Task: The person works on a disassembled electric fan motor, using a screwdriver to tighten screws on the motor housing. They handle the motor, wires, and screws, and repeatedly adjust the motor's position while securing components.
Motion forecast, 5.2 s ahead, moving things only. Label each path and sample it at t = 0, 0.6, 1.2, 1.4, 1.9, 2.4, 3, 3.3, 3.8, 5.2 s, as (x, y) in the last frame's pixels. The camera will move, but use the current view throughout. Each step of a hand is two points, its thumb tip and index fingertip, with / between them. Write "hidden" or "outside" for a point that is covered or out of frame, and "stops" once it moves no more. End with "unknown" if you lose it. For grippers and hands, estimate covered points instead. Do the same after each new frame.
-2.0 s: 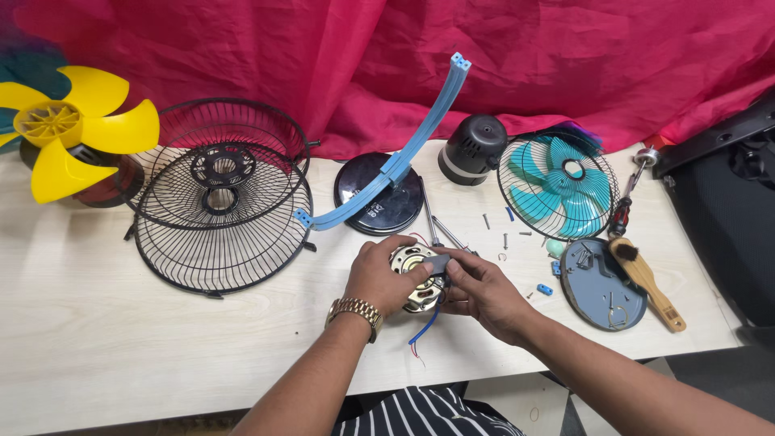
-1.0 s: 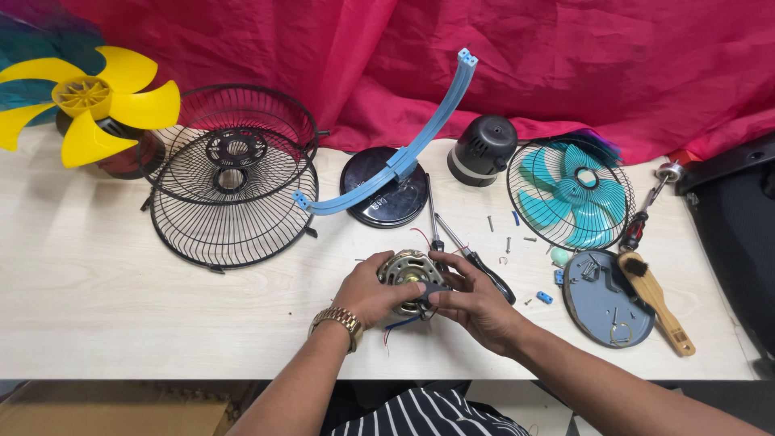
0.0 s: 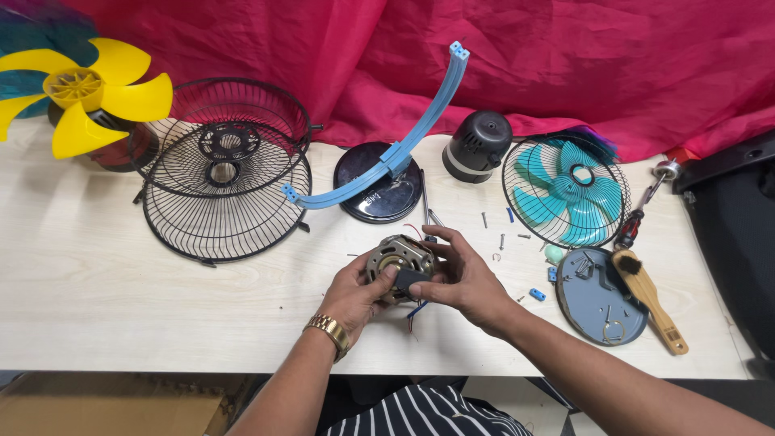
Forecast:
metal fan motor with blue wire: (401, 268) (379, 258) (345, 253) (347, 251) (378, 243) (380, 245) (379, 251) (376, 258) (383, 263) (395, 254)
large black-handled screwdriver: (436, 219) (436, 219) (436, 219) (436, 219) (436, 219) (436, 219) (436, 219) (436, 219) (436, 219) (490, 208)
left hand: (397, 266)/(390, 251) (356, 257)/(373, 257) (322, 252)/(351, 258) (325, 243)/(356, 256) (338, 215)/(376, 244) (348, 228)/(357, 221) (398, 238)/(365, 234) (386, 245)/(372, 247) (388, 242)/(378, 260) (403, 239)/(374, 240)
right hand: (416, 295)/(423, 231) (399, 283)/(403, 236) (395, 277)/(394, 290) (396, 274)/(393, 285) (402, 269)/(400, 282) (414, 257)/(411, 284) (395, 251)/(396, 277) (391, 290)/(390, 272) (410, 299)/(397, 284) (451, 236)/(460, 207)

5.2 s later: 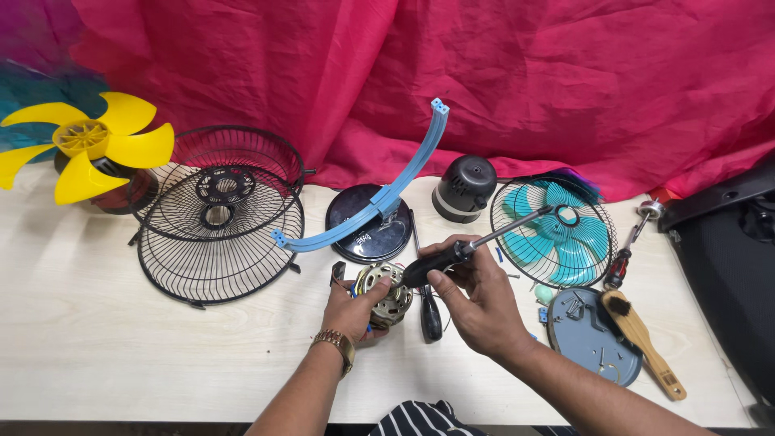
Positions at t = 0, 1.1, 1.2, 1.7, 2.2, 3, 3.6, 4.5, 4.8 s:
metal fan motor with blue wire: (383, 293) (378, 289) (382, 289) (384, 284) (373, 290) (376, 289) (365, 288) stops
large black-handled screwdriver: (463, 249) (519, 216) (509, 238) (488, 235) (467, 222) (441, 244) (499, 216) (475, 279) (466, 272)
left hand: (390, 278)/(363, 279) (383, 273)/(363, 279) (385, 271)/(366, 278) (389, 269)/(369, 269) (377, 277)/(353, 275) (381, 276)/(356, 276) (369, 275)/(348, 277) (388, 302)/(341, 279) (386, 304)/(335, 274)
right hand: (431, 275)/(439, 248) (462, 241)/(481, 212) (441, 256)/(456, 229) (445, 250)/(459, 222) (434, 250)/(439, 224) (411, 266)/(416, 240) (444, 244)/(459, 217) (473, 301)/(490, 291) (424, 297)/(428, 293)

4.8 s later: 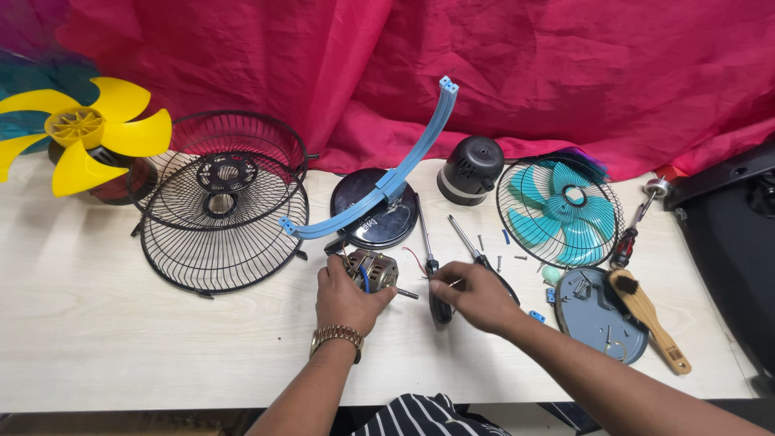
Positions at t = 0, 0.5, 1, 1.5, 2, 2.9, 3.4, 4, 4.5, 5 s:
metal fan motor with blue wire: (371, 274) (377, 289) (376, 288) (373, 286) stops
small metal bolt: (499, 263) (499, 263) (499, 263) (499, 263) (499, 263) (499, 263) (499, 263) (499, 263) (491, 271) (480, 282)
left hand: (396, 292)/(343, 263) (352, 279)/(366, 271) (355, 281)/(357, 276) (345, 285)/(348, 276) (329, 278)/(335, 284) (351, 305)/(351, 311) (401, 296)/(400, 300) (441, 322)/(438, 313) (452, 313)/(448, 305) (485, 269)/(476, 281)
right hand: (434, 284)/(437, 279) (407, 308)/(407, 304) (406, 305)/(410, 304) (402, 299)/(400, 301) (456, 315)/(457, 311) (495, 324)/(493, 313) (532, 312)/(532, 293) (519, 297)/(513, 271) (510, 273)/(513, 272) (495, 280)/(495, 276)

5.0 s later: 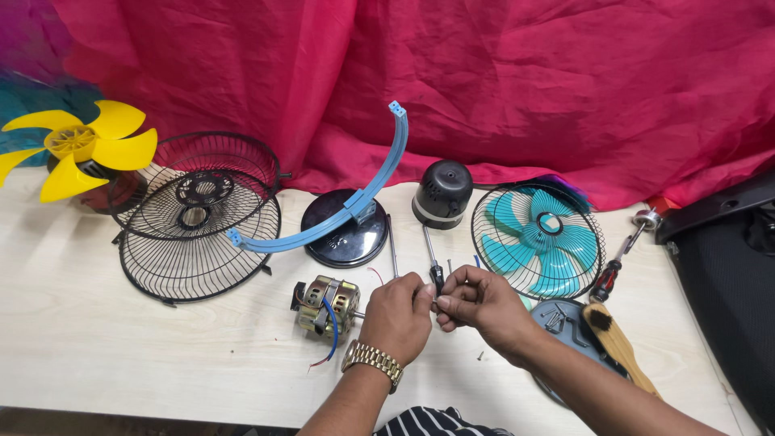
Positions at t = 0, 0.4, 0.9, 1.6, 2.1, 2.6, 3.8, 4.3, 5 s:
small metal bolt: (435, 302) (431, 304) hidden hidden (430, 299) (429, 304) (424, 299) (425, 306) (418, 303)
left hand: (430, 285)/(423, 297) (424, 286)/(414, 307) (434, 304)/(428, 309) (433, 292)/(429, 316) (420, 285)/(418, 309) (422, 288)/(416, 313) (416, 289)/(411, 317) (420, 298)/(413, 326) (328, 289)/(324, 284)
right hand: (443, 298)/(445, 294) (438, 298)/(442, 295) (437, 303)/(440, 302) (437, 303)/(439, 303) (435, 299)/(424, 301) (439, 283)/(429, 308) (431, 296)/(424, 307) (430, 303)/(424, 312) (427, 302)/(424, 305)

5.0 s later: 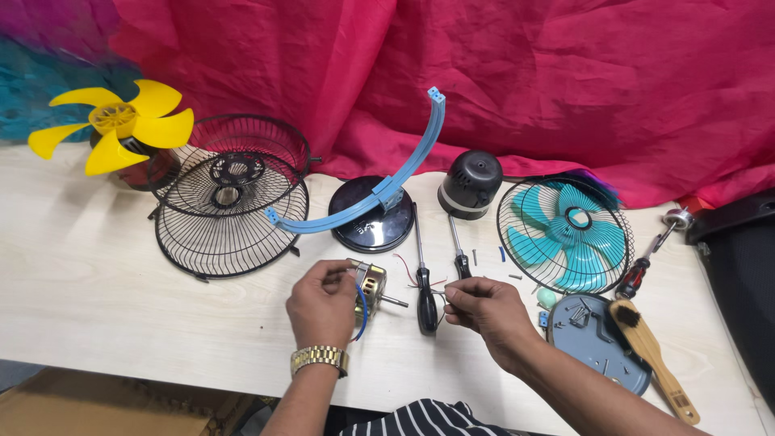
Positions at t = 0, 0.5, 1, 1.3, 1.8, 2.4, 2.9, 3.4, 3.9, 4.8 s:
small metal bolt: (440, 292) (383, 269) (368, 271) (370, 270) (372, 270) (369, 272) (366, 270) stops
left hand: (353, 274)/(349, 269) (338, 253)/(335, 251) (357, 270)/(355, 271) (357, 269)/(356, 270) (361, 267)/(355, 273) (360, 267)/(354, 273) (362, 276)/(356, 270) (359, 279)/(356, 271) stops
right hand: (450, 291)/(447, 294) (390, 269)/(392, 273) (378, 275)/(379, 275) (380, 275)/(385, 275) (383, 277)/(386, 282) (378, 276)/(380, 282) (377, 274)/(380, 282) (374, 276)/(377, 280) (368, 270)/(379, 274) (371, 274)/(382, 273)

